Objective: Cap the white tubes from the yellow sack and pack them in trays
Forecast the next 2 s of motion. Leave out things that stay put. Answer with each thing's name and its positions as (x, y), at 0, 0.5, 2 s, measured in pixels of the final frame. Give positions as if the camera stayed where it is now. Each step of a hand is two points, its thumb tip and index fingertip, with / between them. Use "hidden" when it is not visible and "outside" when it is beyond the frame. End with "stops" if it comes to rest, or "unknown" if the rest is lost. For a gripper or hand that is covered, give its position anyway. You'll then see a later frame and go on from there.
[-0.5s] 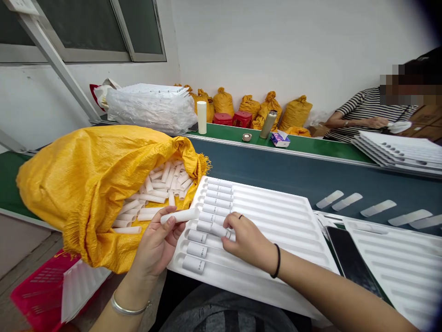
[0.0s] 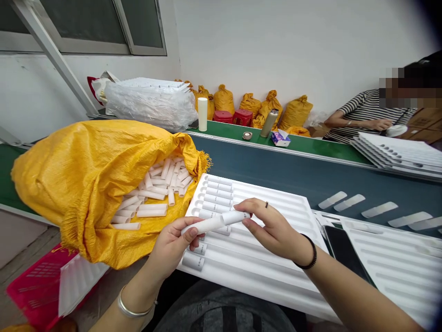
white plastic tube: (203, 226) (207, 232) (238, 230)
white printed cap: (234, 217) (234, 223) (254, 226)
left hand: (197, 228)/(202, 222) (209, 236)/(214, 224) (223, 239)/(224, 209)
right hand: (246, 221)/(236, 209) (245, 226)/(233, 216) (266, 220)/(265, 213)

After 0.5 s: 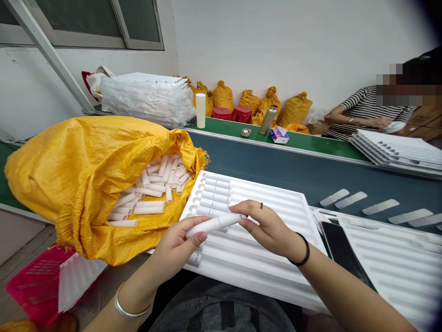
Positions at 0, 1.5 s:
white plastic tube: (204, 228) (235, 226)
white printed cap: (230, 219) (251, 223)
left hand: (205, 232)/(211, 221) (220, 236)/(220, 206)
right hand: (241, 222)/(229, 212) (263, 216)/(262, 210)

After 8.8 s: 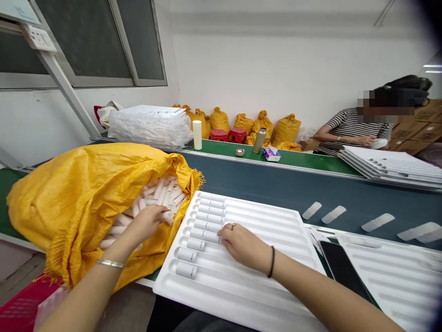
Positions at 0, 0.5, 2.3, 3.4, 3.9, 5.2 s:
white plastic tube: (166, 217) (180, 224) (307, 209) (304, 217) (304, 217) hidden
white printed cap: (212, 237) (217, 228) (315, 203) (313, 210) (313, 210) hidden
white plastic tube: hidden hidden (137, 239) (167, 230) (175, 252) (306, 211)
white printed cap: (215, 227) (215, 227) (215, 227) (215, 226) (214, 238) (314, 204)
left hand: (163, 216)/(168, 212) (182, 227)/(172, 206) (129, 237)/(135, 235) (181, 227)/(177, 215) (200, 250)/(206, 244) (138, 229)/(148, 228)
right hand: (224, 242)/(218, 240) (218, 229)/(212, 222) (303, 213)/(307, 214) (222, 228)/(218, 221) (235, 239)/(220, 232) (304, 213)/(310, 217)

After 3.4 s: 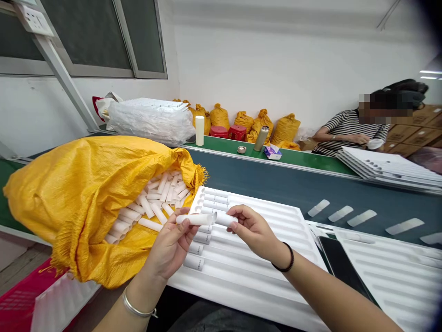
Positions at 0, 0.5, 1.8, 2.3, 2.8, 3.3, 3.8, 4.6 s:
white plastic tube: (195, 219) (208, 240) (309, 208) (313, 207) (313, 207) (313, 207) hidden hidden
white printed cap: (226, 219) (233, 230) (317, 202) (322, 201) (322, 201) (322, 201) hidden hidden
white plastic tube: hidden hidden (160, 223) (207, 206) (200, 206) (213, 208) (228, 228) (313, 200)
white printed cap: (219, 214) (219, 214) (219, 214) (219, 214) (221, 213) (226, 219) (240, 225) (321, 194)
left hand: (191, 220)/(186, 209) (211, 243)/(214, 237) (143, 223)/(153, 222) (197, 222)/(198, 212) (194, 229)/(196, 218) (211, 239)/(217, 220) (211, 251)/(209, 216) (194, 216)/(197, 207)
right hand: (231, 222)/(227, 216) (246, 232)/(232, 225) (306, 210)/(311, 214) (224, 220)/(221, 214) (224, 217)/(220, 211) (232, 231)/(223, 219) (245, 226)/(245, 223) (239, 206)/(232, 204)

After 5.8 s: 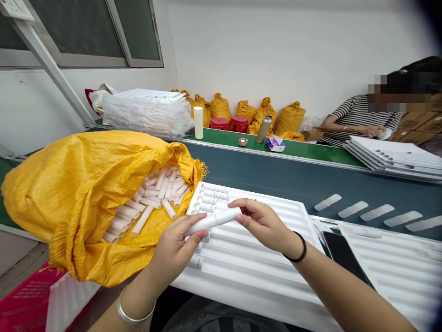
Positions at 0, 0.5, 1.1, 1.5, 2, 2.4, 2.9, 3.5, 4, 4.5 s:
white plastic tube: (200, 225) (227, 220) (296, 188) (307, 193) (325, 201) (325, 201) (325, 201) (325, 201) hidden hidden
white printed cap: (227, 216) (241, 217) (305, 186) (316, 189) (336, 194) (336, 194) (336, 194) (336, 194) hidden hidden
white plastic tube: hidden hidden hidden (163, 207) (184, 202) (202, 207) (208, 218) (227, 228) (312, 201) (322, 203)
white printed cap: (222, 196) (222, 196) (222, 196) (222, 196) (225, 192) (233, 201) (233, 211) (239, 227) (321, 194) (333, 196)
white plastic tube: hidden hidden hidden hidden hidden hidden hidden hidden (163, 207) (176, 196)
left hand: (204, 231)/(207, 216) (207, 235)/(219, 218) (170, 213)/(165, 203) (159, 214)/(160, 207) (191, 213)/(177, 189) (200, 213)/(197, 208) (207, 233)/(211, 218) (216, 242)/(220, 219) (160, 211)/(168, 207) (178, 199)/(176, 192)
right hand: (236, 216)/(229, 208) (242, 217)/(235, 217) (285, 195)/(284, 194) (300, 201)/(305, 208) (226, 198)/(223, 193) (238, 212)/(228, 199) (238, 220)/(227, 210) (241, 230)/(237, 222) (305, 199)/(312, 205) (222, 191)/(224, 189)

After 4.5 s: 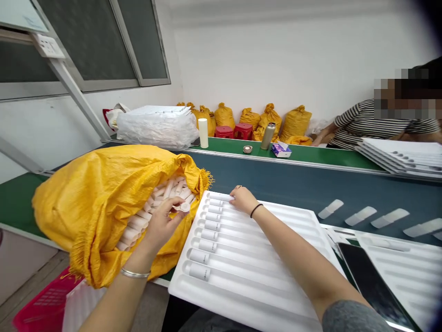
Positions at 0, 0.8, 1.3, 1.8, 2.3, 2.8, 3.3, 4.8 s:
white plastic tube: (182, 207) (210, 230) (225, 245) (317, 207) (322, 210) (322, 210) (322, 210) hidden
white printed cap: (228, 197) (229, 225) (239, 241) (324, 199) (331, 202) (331, 202) (331, 202) hidden
white plastic tube: hidden hidden hidden (164, 216) (195, 214) (201, 220) (214, 235) (313, 212)
white printed cap: (215, 196) (215, 196) (215, 196) (215, 196) (214, 195) (227, 211) (235, 231) (322, 205)
left hand: (184, 210)/(182, 202) (213, 240)/(220, 216) (218, 252)/(226, 224) (163, 214)/(165, 216) (200, 216)/(200, 206) (202, 224)/(201, 216) (219, 243)/(225, 225) (188, 236)/(190, 222)
right hand: (228, 200)/(229, 197) (241, 230)/(231, 219) (246, 242)/(246, 236) (322, 215)/(327, 218) (213, 195)/(215, 193) (234, 216)/(224, 207) (245, 237)/(233, 225) (230, 266)/(221, 267)

